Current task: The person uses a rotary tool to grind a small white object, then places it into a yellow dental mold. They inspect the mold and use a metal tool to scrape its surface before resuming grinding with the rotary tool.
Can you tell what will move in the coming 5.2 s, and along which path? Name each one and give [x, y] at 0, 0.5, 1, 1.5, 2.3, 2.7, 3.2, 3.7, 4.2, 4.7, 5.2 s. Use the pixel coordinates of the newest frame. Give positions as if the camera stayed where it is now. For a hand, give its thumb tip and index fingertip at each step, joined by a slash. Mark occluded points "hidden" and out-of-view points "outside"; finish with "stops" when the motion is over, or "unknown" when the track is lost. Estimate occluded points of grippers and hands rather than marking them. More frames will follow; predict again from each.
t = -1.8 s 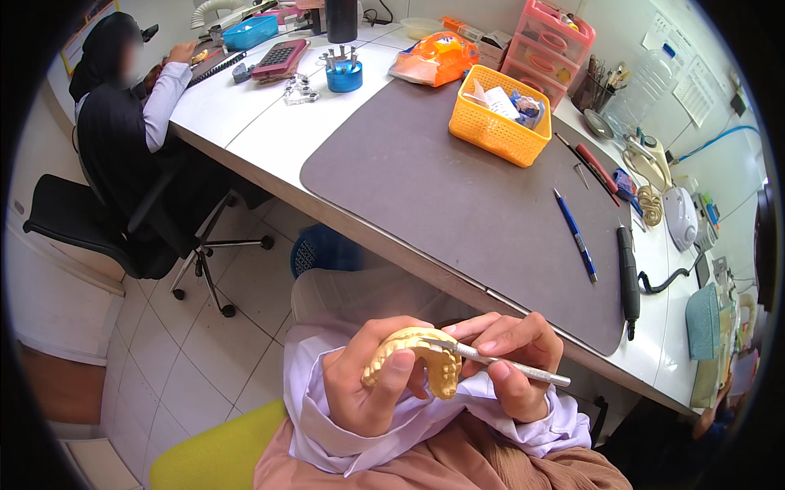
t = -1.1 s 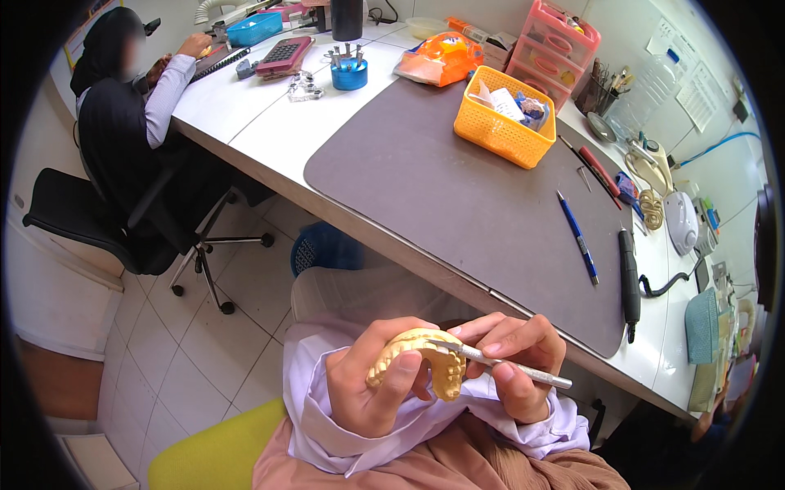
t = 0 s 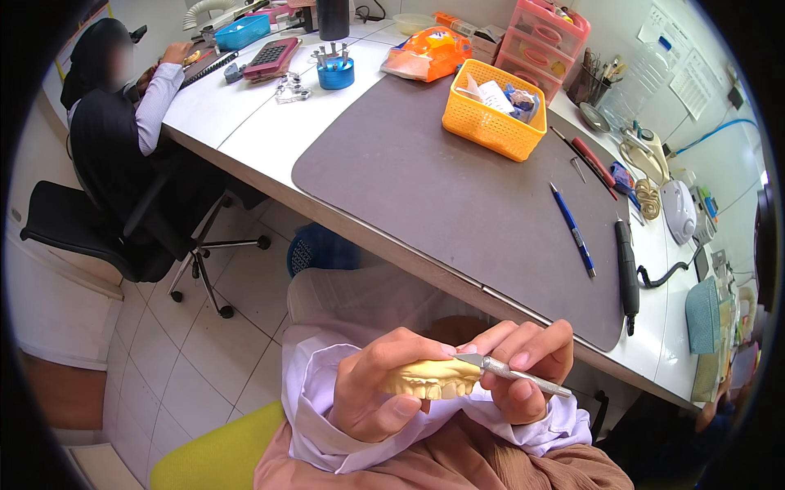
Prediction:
yellow dental mold: [433, 376] [428, 369] [461, 322] [538, 237] [542, 229] [540, 220] stops
silver metal scalpel: [510, 372] [507, 367] [650, 281] [622, 237] stops
black rotary tool: [627, 271] [627, 271] [627, 271] [627, 271] [627, 271] [627, 271] [627, 271] [626, 276] [697, 258] [657, 282] [655, 285]
small white dental crown: [449, 391] [443, 381] hidden hidden [587, 226] [557, 240] [536, 225] [540, 223] [532, 225] [532, 234] [535, 231]
left hand: [415, 403]/[435, 343] [409, 392]/[431, 336] [433, 312]/[443, 309] [531, 230]/[521, 235] [539, 212]/[528, 200] [546, 251]/[550, 235] [542, 224]/[535, 230] [548, 219]/[529, 223] [533, 227]/[523, 223] [534, 236]/[525, 229] [536, 233]/[527, 227]
right hand: [512, 387]/[520, 361] [512, 382]/[516, 350] [637, 258]/[630, 244] [561, 248]/[569, 226] [583, 235]/[590, 218] [562, 247]/[572, 220] [664, 256]/[667, 236] [628, 266]/[621, 266] [665, 255]/[682, 225] [613, 260]/[624, 246] [612, 257]/[622, 244]

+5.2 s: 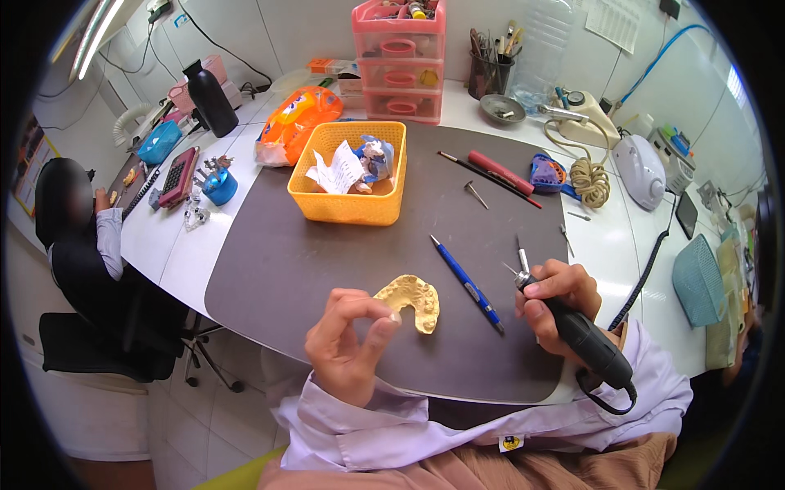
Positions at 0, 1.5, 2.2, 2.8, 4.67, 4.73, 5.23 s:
black rotary tool: [580, 333] [559, 368] [589, 324] [576, 323] [462, 354] [460, 353] [455, 355]
small white dental crown: [395, 317] [425, 340] [339, 350] [265, 412] [382, 346] stops
left hand: [395, 320]/[385, 315] [425, 343]/[414, 331] [337, 361]/[335, 345] [263, 411]/[267, 407] [377, 347]/[379, 336] stops
right hand: [519, 306]/[528, 288] [494, 369]/[513, 332] [544, 276]/[549, 257] [534, 270]/[539, 255] [408, 364]/[401, 335] [408, 365]/[399, 335] [411, 371]/[391, 331]

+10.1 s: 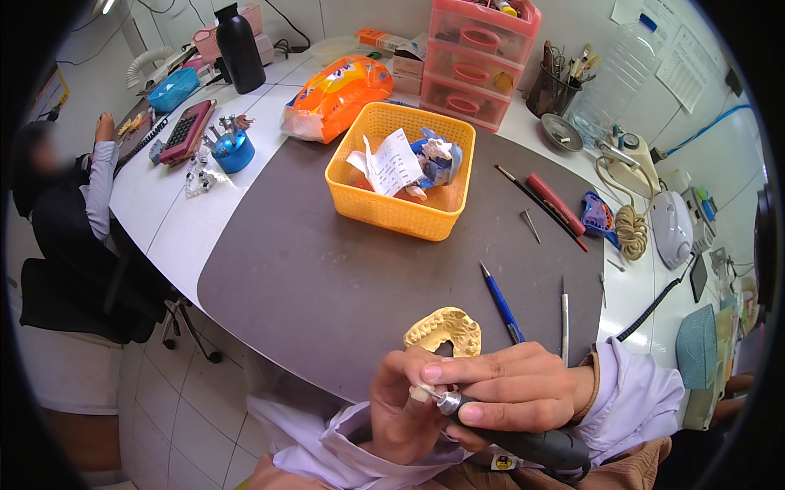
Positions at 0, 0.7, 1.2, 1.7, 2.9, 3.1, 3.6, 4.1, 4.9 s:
black rotary tool: [521, 439] [520, 438] [520, 439] [521, 441] [531, 442] [533, 439] [533, 440] [534, 444] [542, 429]
small white dental crown: [420, 393] [421, 390] [421, 393] [420, 395] [429, 403] [431, 405] [435, 408] [436, 408] [420, 393]
left hand: [416, 398]/[421, 382] [421, 397]/[423, 386] [417, 402]/[425, 391] [416, 403]/[424, 392] [427, 401]/[431, 388] [437, 405]/[426, 389] [442, 407]/[427, 391] [444, 406]/[427, 393] [417, 391]/[424, 382]
right hand: [451, 417]/[459, 404] [452, 416]/[458, 401] [452, 415]/[461, 407] [452, 415]/[460, 411] [457, 434]/[473, 417] [462, 434]/[475, 413] [462, 437]/[473, 416] [461, 437]/[472, 420] [470, 436]/[504, 404]

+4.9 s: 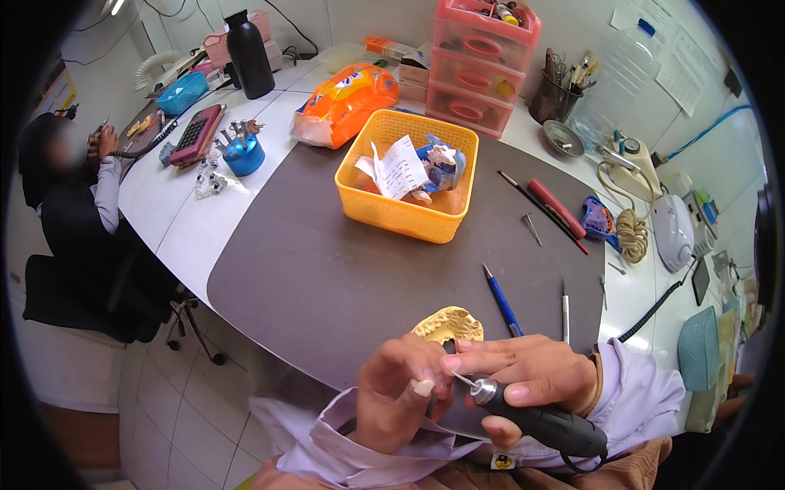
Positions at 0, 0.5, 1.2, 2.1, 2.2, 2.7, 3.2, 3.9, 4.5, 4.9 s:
black rotary tool: [541, 420] [524, 422] [519, 426] [521, 428] [522, 430] [524, 431] stops
small white dental crown: [423, 387] [429, 375] [432, 378] [433, 384] [433, 386] [433, 389] stops
left hand: [421, 385]/[428, 377] [419, 382]/[432, 360] [420, 382]/[436, 358] [429, 392]/[436, 371] [429, 390]/[440, 372] [430, 394]/[436, 375] [432, 397]/[436, 375] [439, 392]/[434, 378] [430, 397]/[436, 379] [442, 387]/[438, 381]
right hand: [471, 429]/[503, 393] [454, 409]/[477, 382] [452, 407]/[472, 387] [455, 418]/[471, 397] [455, 419]/[472, 398] [456, 420]/[471, 398] stops

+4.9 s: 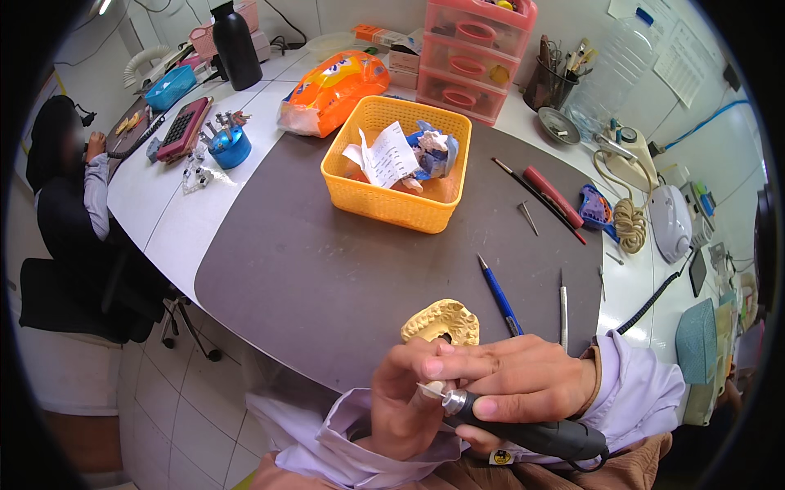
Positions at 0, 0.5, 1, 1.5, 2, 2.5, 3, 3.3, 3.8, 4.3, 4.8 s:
black rotary tool: [529, 430] [533, 433] [553, 423] [536, 443] [536, 444] [532, 444] [533, 441] [537, 435] [527, 444] stops
small white dental crown: [433, 390] [433, 399] [430, 413] [429, 412] [431, 409] [434, 408] [436, 406] [428, 404] [423, 399] [427, 396] [431, 398]
left hand: [436, 388]/[432, 380] [431, 396]/[434, 379] [442, 418]/[416, 399] [433, 410]/[425, 395] [436, 406]/[428, 390] [438, 406]/[426, 390] [440, 405]/[427, 392] [429, 403]/[424, 390] [423, 403]/[421, 387] [428, 400]/[424, 384] [435, 401]/[425, 384]
right hand: [456, 424]/[470, 402] [460, 427]/[479, 407] [483, 432]/[509, 405] [459, 441]/[481, 425] [462, 438]/[479, 420] [463, 438]/[476, 421] [462, 440]/[476, 422] [462, 440]/[485, 418] [455, 433]/[474, 417] stops

